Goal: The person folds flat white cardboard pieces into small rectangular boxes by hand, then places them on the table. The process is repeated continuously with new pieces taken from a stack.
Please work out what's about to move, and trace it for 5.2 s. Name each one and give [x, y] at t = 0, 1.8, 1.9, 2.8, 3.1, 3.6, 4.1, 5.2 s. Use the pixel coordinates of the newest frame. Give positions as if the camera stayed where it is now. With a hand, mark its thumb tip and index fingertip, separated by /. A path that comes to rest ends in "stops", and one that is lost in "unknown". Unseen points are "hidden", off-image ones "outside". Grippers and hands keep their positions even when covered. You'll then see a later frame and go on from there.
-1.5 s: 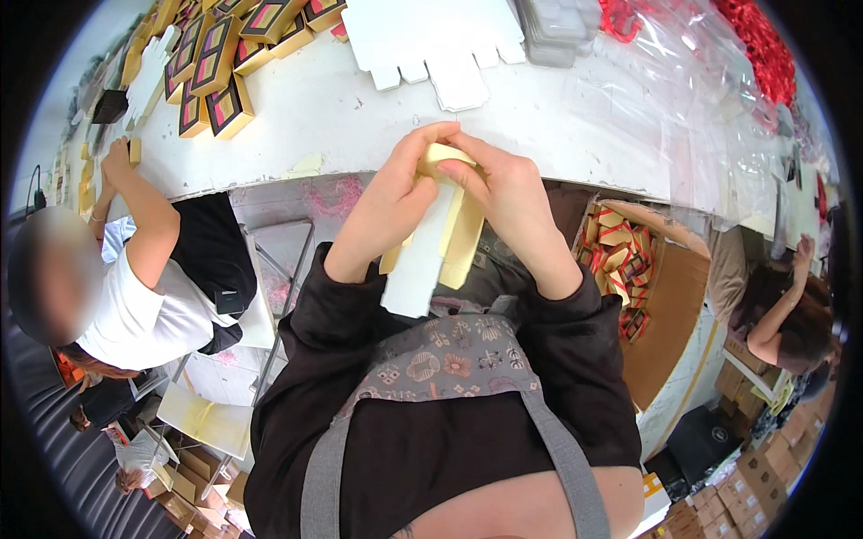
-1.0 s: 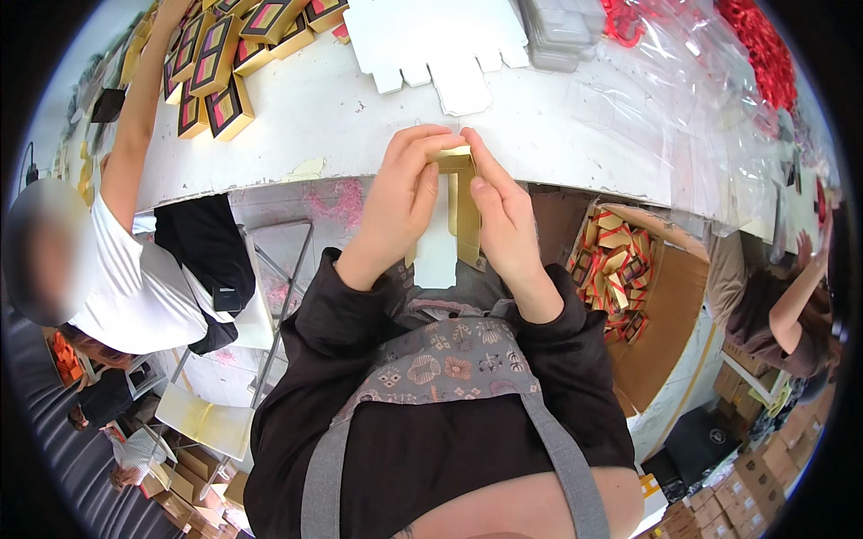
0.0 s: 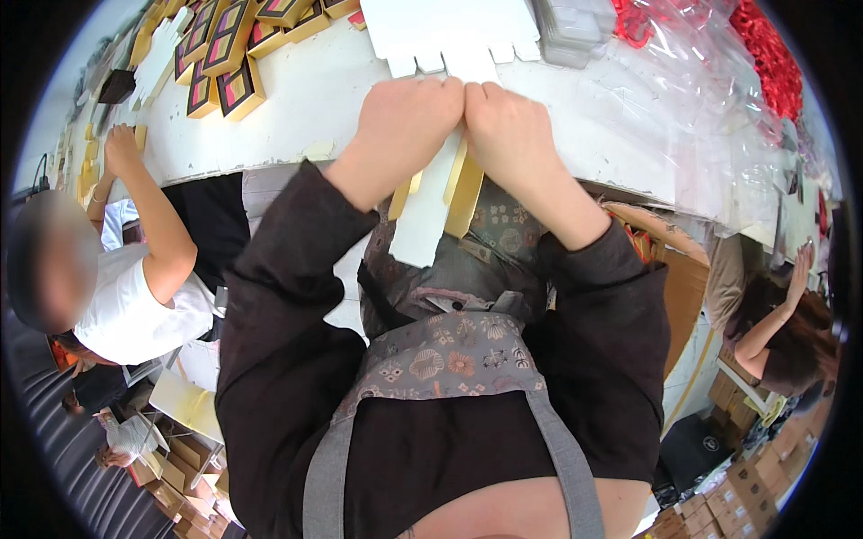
gold and white cardboard box: [437, 182] [464, 182] [465, 181] [460, 184] [170, 2] hidden hidden hidden
left hand: [438, 107]/[439, 105] [445, 156]/[456, 114] [445, 156]/[457, 115] [447, 134]/[453, 114] [169, 56]/[175, 52] [355, 72]/[376, 70] [317, 86]/[331, 68] [455, 138]/[435, 109]
right hand: [478, 118]/[478, 108] [493, 134]/[485, 125] [495, 131]/[485, 123] [475, 141]/[475, 123] [442, 104]/[474, 43] [472, 94]/[477, 85] [479, 107]/[481, 91] [504, 140]/[513, 115]

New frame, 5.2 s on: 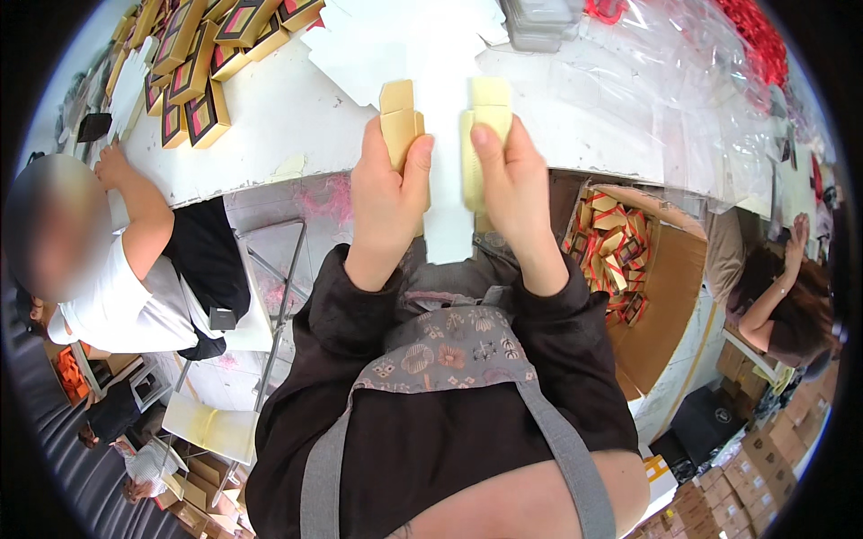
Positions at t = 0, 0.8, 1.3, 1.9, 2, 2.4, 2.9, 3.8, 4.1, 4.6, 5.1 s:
gold and white cardboard box: [445, 155] [446, 137] [441, 193] [449, 187] [454, 189] [438, 188] [437, 184] [441, 188] [434, 188] [447, 171] [465, 185]
left hand: [422, 138]/[400, 110] [433, 153]/[405, 75] [426, 163]/[429, 111] [428, 155]/[432, 105] [424, 159]/[438, 109] [427, 158]/[439, 113] [423, 141]/[424, 103] [438, 147]/[450, 105] [425, 134]/[442, 110] [428, 109]/[428, 91] [420, 112]/[434, 79]
right hand: [475, 133]/[483, 105] [471, 147]/[475, 93] [453, 130]/[456, 119] [473, 137]/[480, 112] [475, 132]/[491, 104] [468, 135]/[472, 94] [467, 126]/[462, 102] [460, 141]/[457, 120] [459, 134]/[464, 126] [463, 118]/[461, 103] [449, 126]/[445, 109]

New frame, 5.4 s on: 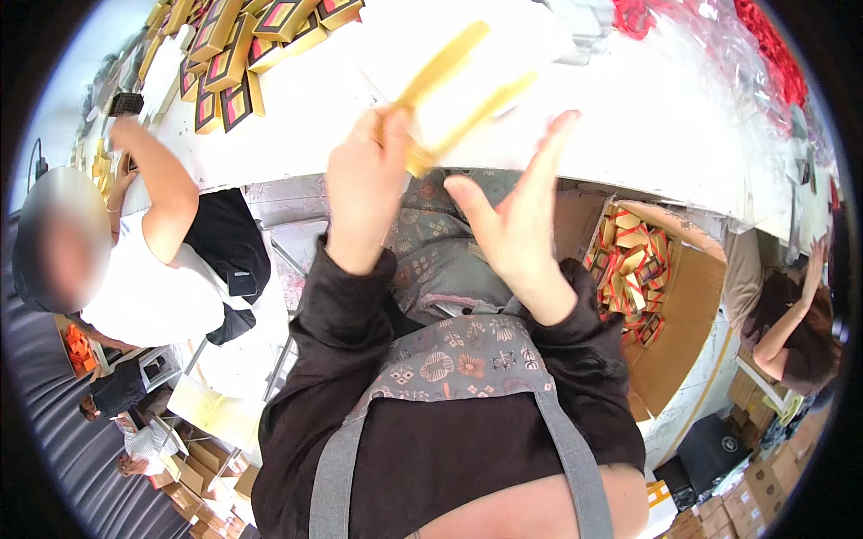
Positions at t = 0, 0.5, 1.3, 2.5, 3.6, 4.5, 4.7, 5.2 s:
gold and white cardboard box: [456, 97] [469, 156] [467, 184] [464, 178] hidden hidden hidden hidden
gold and white cardboard box: hidden hidden hidden hidden hidden [480, 151] [483, 144] [485, 181]
stack of flat white cardboard blanks: [438, 34] [438, 34] [438, 34] [438, 34] [430, 13] [456, 12] stops
left hand: [399, 126]/[401, 124] [447, 154]/[444, 91] [438, 167]/[454, 119] [442, 125]/[445, 115] [411, 57]/[363, 28] [426, 130]/[394, 101] [459, 131]/[423, 108] [454, 189]/[442, 137]
right hand: [470, 164]/[556, 108] [476, 138]/[483, 103] [496, 142]/[480, 126] [479, 125]/[480, 115] [477, 29]/[519, 7] [527, 184]/[482, 139] [547, 173]/[515, 127] [517, 165]/[515, 148]

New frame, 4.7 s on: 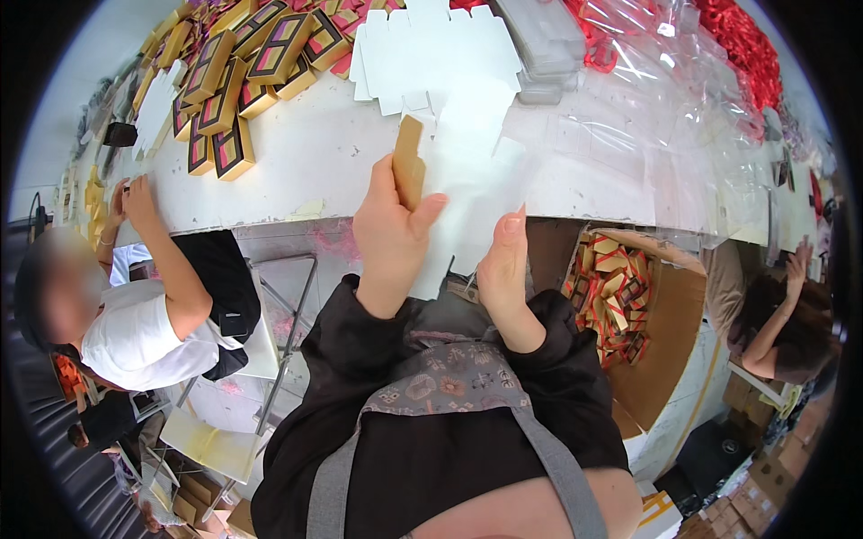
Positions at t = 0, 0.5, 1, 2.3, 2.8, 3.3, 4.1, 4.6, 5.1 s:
gold and white cardboard box: [458, 193] [460, 227] [452, 214] [446, 243] [442, 249] [437, 258] [437, 235] [450, 174] [444, 194]
left hand: [436, 182]/[403, 159] [433, 236]/[421, 186] [427, 219]/[404, 152] [426, 212]/[433, 168] [419, 212]/[439, 176] [437, 208]/[446, 171] [422, 166]/[438, 131] [394, 201]/[385, 176] [426, 202]/[406, 135]
right hand: [517, 221]/[489, 173] [491, 209]/[490, 192] [477, 218]/[492, 172] [467, 189]/[466, 176] [471, 192]/[468, 191] [447, 202]/[456, 189] [453, 174]/[453, 163] [462, 186]/[554, 140] [461, 187]/[476, 136]

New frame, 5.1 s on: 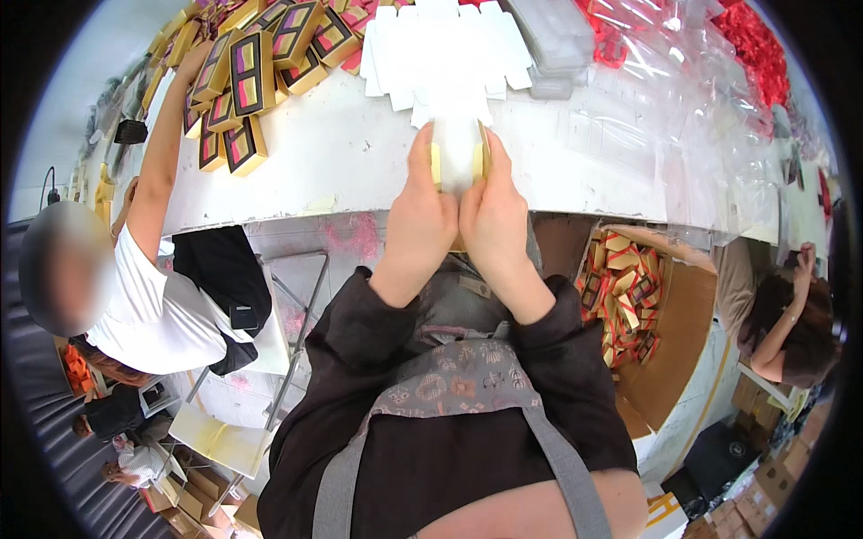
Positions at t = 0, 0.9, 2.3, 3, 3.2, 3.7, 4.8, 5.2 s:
gold and white cardboard box: [458, 186] [462, 221] [459, 210] [431, 162] [411, 179] [89, 136] hidden hidden
left hand: [440, 195]/[420, 128] [444, 191]/[439, 154] [438, 149]/[443, 136] [403, 162]/[389, 129] [419, 220]/[392, 126] [261, 102]/[276, 87] [445, 185]/[418, 166] [435, 193]/[414, 135]
right hand: [475, 180]/[490, 130] [472, 169]/[476, 160] [467, 162]/[471, 147] [457, 195]/[465, 123] [436, 215]/[444, 140] [452, 119]/[478, 95] [489, 183]/[492, 173] [473, 189]/[484, 140]

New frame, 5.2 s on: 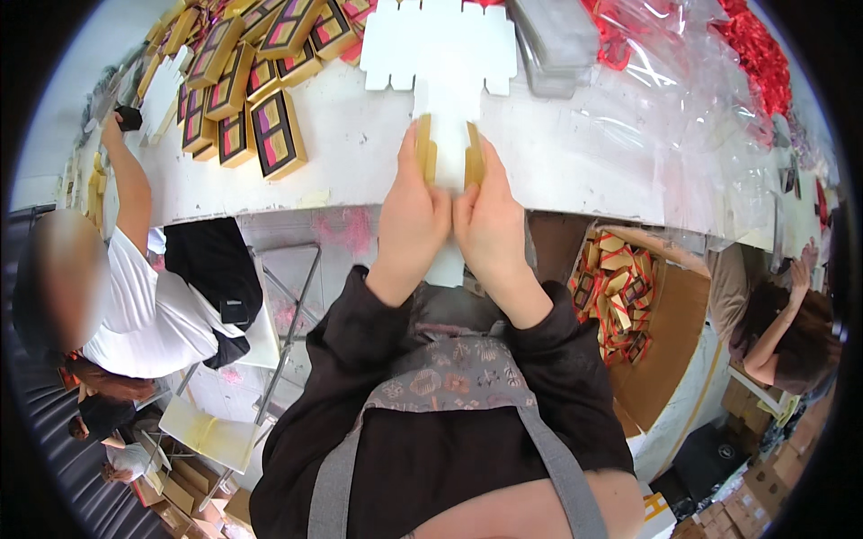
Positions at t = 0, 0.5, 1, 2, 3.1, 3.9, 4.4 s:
gold and white cardboard box: [449, 182] [457, 192] [458, 232] [450, 239] [453, 213] [490, 160] [449, 166]
left hand: [431, 188]/[411, 129] [436, 193]/[418, 124] [435, 207]/[441, 161] [434, 209]/[435, 170] [413, 156]/[426, 115] [464, 233]/[444, 142] [429, 224]/[399, 150]
right hand: [470, 185]/[483, 136] [481, 190]/[488, 136] [469, 184]/[468, 167] [475, 199]/[469, 186] [454, 157]/[452, 141] [503, 159]/[501, 126] [465, 173]/[497, 116]

